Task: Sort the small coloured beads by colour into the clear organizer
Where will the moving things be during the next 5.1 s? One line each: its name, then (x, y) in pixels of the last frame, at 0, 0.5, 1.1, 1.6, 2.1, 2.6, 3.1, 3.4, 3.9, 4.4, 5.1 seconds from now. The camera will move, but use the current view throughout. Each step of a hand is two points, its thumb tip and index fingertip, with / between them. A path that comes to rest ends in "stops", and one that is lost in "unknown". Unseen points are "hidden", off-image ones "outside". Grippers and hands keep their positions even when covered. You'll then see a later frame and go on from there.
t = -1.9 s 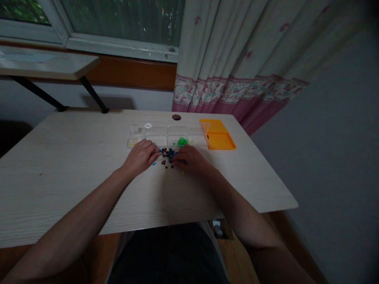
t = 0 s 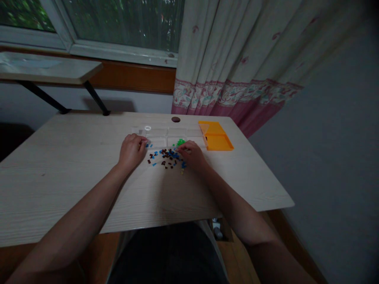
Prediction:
small blue bead: (176, 149) (168, 153) (163, 152) (152, 142) (148, 141) (151, 145) hidden hidden hidden hidden hidden
small blue bead: hidden hidden hidden hidden hidden (174, 153) (168, 154) (167, 156) (153, 144) (148, 141) (150, 144)
left hand: (146, 142)/(146, 142) (165, 157)/(167, 155) (163, 155)/(162, 154) (150, 143)/(150, 143) (147, 142)/(147, 141) (147, 142)/(149, 140) (166, 158)/(169, 151) (166, 158)/(167, 154) (154, 145)/(152, 144) (148, 142)/(146, 142) (148, 143)/(148, 142)
right hand: (176, 149)/(178, 151) (169, 155)/(170, 157) (174, 151)/(172, 153) (180, 156)/(179, 156) (180, 156)/(179, 156) (174, 153)/(176, 154) (169, 153)/(169, 156) (168, 155)/(167, 159) (177, 155)/(176, 155) (176, 156)/(175, 156) (177, 153)/(177, 154)

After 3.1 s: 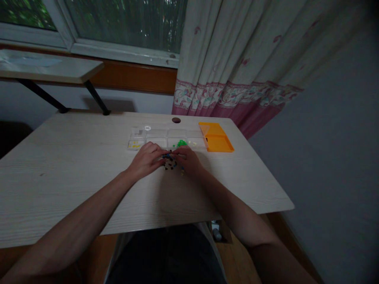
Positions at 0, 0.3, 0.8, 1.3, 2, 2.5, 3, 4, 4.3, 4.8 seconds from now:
small blue bead: (169, 155) (168, 157) (154, 144) (148, 141) (150, 145) hidden hidden hidden hidden hidden
left hand: (166, 159)/(169, 152) (166, 160)/(167, 155) (154, 146)/(152, 145) (149, 143)/(146, 143) (148, 144)/(149, 143) (149, 144)/(150, 143) (158, 150)/(160, 149) (162, 155)/(165, 154) (166, 159)/(167, 154) (165, 158)/(166, 155)
right hand: (170, 154)/(170, 157) (168, 156)/(167, 160) (177, 156)/(177, 156) (176, 157)/(175, 157) (177, 154)/(178, 155) (176, 155)/(177, 155) (175, 157)/(175, 156) (172, 154)/(173, 155) (168, 153)/(169, 157) (166, 155)/(167, 159)

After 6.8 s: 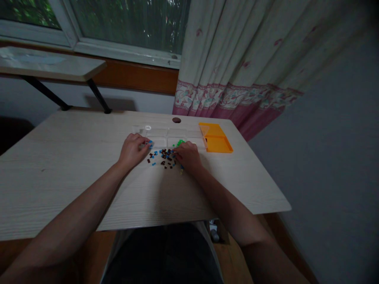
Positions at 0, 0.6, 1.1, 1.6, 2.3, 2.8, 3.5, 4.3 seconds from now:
small blue bead: hidden hidden (169, 150) (167, 151) (155, 142) stops
left hand: (150, 144)/(150, 142) (149, 143)/(151, 140) (165, 157)/(167, 150) (165, 155)/(167, 151) (153, 143)/(154, 141) stops
right hand: (175, 153)/(174, 152) (175, 150)/(175, 151) (170, 149)/(169, 152) (167, 152)/(166, 157) (204, 181)/(186, 176) unknown

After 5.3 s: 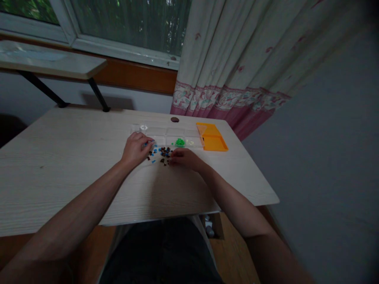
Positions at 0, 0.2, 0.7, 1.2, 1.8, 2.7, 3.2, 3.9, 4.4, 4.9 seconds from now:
small blue bead: (169, 158) (171, 145) (176, 146) (170, 150) (163, 149) (152, 141) (153, 142) (152, 142) (150, 140) (151, 145)
left hand: (153, 143)/(154, 142) (153, 143)/(154, 142) (149, 140)/(149, 141) (165, 154)/(166, 149) (163, 152)/(162, 150) (152, 142)/(151, 142) (153, 142)/(152, 142) (153, 142)/(152, 142) (148, 141)/(150, 139) (148, 140)/(150, 138)
right hand: (169, 160)/(172, 158) (171, 147)/(171, 147) (176, 144)/(177, 146) (170, 148)/(173, 152) (172, 148)/(171, 154) (178, 155)/(177, 156) stops

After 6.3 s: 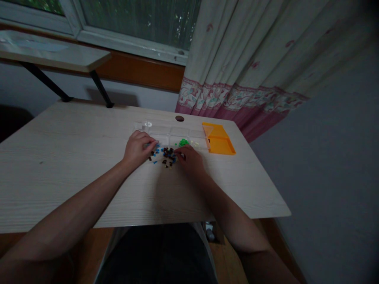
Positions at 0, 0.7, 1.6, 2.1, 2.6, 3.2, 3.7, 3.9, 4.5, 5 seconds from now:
small blue bead: hidden hidden (174, 150) (170, 150) (169, 150) (155, 138) (154, 137) (155, 143) hidden hidden
small blue bead: hidden hidden hidden hidden hidden hidden (163, 154) (166, 151) (169, 148) (168, 148)
left hand: (157, 142)/(156, 144) (156, 141)/(155, 143) (152, 139)/(152, 138) (166, 154)/(170, 148) (166, 153)/(167, 149) (155, 139)/(155, 138) (154, 139)/(154, 137) (152, 139)/(154, 136) (165, 152)/(170, 147) (165, 151)/(168, 148)
right hand: (177, 153)/(174, 153) (169, 158)/(169, 155) (173, 150)/(172, 151) (170, 150)/(169, 153) (170, 152)/(168, 155) (158, 164)/(156, 161) (163, 157)/(162, 157) (168, 153)/(165, 153) (168, 149)/(167, 150) (168, 147)/(167, 152)

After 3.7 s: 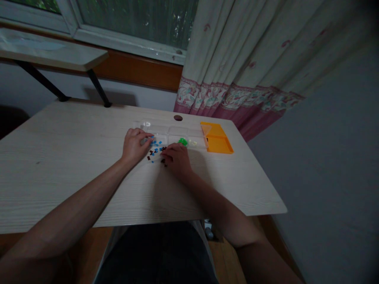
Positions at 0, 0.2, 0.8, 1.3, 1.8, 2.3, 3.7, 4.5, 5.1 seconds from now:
small blue bead: (161, 153) (165, 151) (167, 147) (166, 147) (154, 138) (154, 139) (154, 142) hidden hidden
left hand: (152, 138)/(153, 136) (150, 138)/(153, 135) (163, 151)/(168, 146) (163, 151)/(166, 147) (154, 139)/(153, 139) (152, 138)/(151, 138) (152, 137)/(155, 136) (152, 138)/(155, 138) (161, 148)/(162, 149)
right hand: (162, 156)/(160, 156) (166, 152)/(164, 152) (166, 148)/(165, 149) (166, 147)/(165, 151) (157, 161)/(156, 158) (157, 163)/(156, 162) (162, 155)/(164, 152) (166, 155)/(166, 154) (166, 151)/(165, 150)

